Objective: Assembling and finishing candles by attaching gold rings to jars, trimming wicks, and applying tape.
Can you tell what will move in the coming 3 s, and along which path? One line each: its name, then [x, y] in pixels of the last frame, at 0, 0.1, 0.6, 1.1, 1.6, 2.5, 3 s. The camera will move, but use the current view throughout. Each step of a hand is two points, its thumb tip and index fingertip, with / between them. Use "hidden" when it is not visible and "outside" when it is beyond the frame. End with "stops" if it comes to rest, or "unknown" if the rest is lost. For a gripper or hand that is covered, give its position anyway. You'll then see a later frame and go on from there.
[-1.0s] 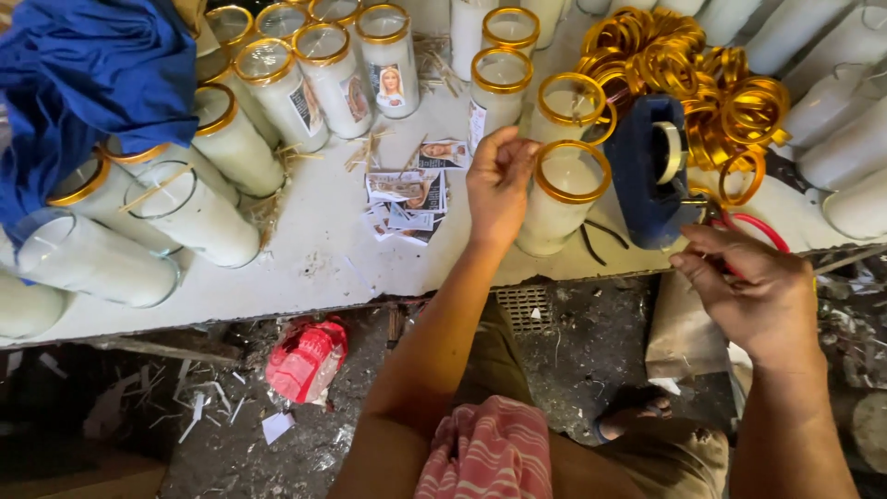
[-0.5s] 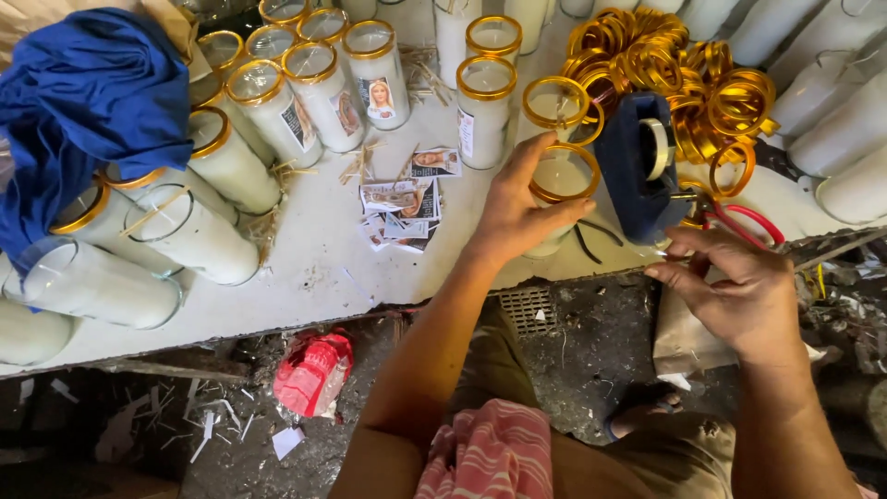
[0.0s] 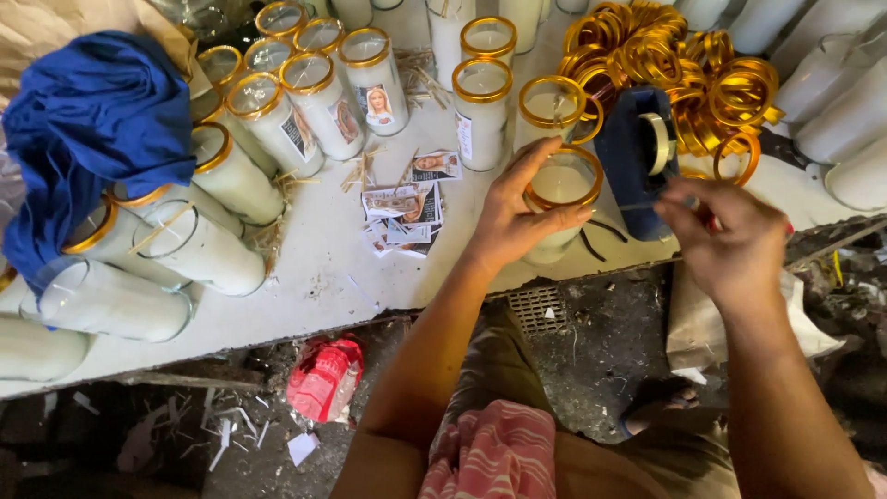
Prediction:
white candle jar with gold ring: [557, 202] [559, 207] [559, 212] [553, 220] [546, 223] [535, 228] [525, 220]
left hand: [585, 211]/[560, 142] [585, 215]/[563, 145] [575, 236]/[576, 155] [572, 244]/[581, 166] [545, 258]/[577, 156] [556, 274]/[561, 153] [538, 246]/[519, 165]
right hand: [658, 202]/[664, 191] [641, 186]/[643, 170] [623, 185]/[605, 168] [612, 270]/[608, 252] [579, 218]/[568, 201] [560, 235]/[564, 167] [562, 182]/[550, 168]

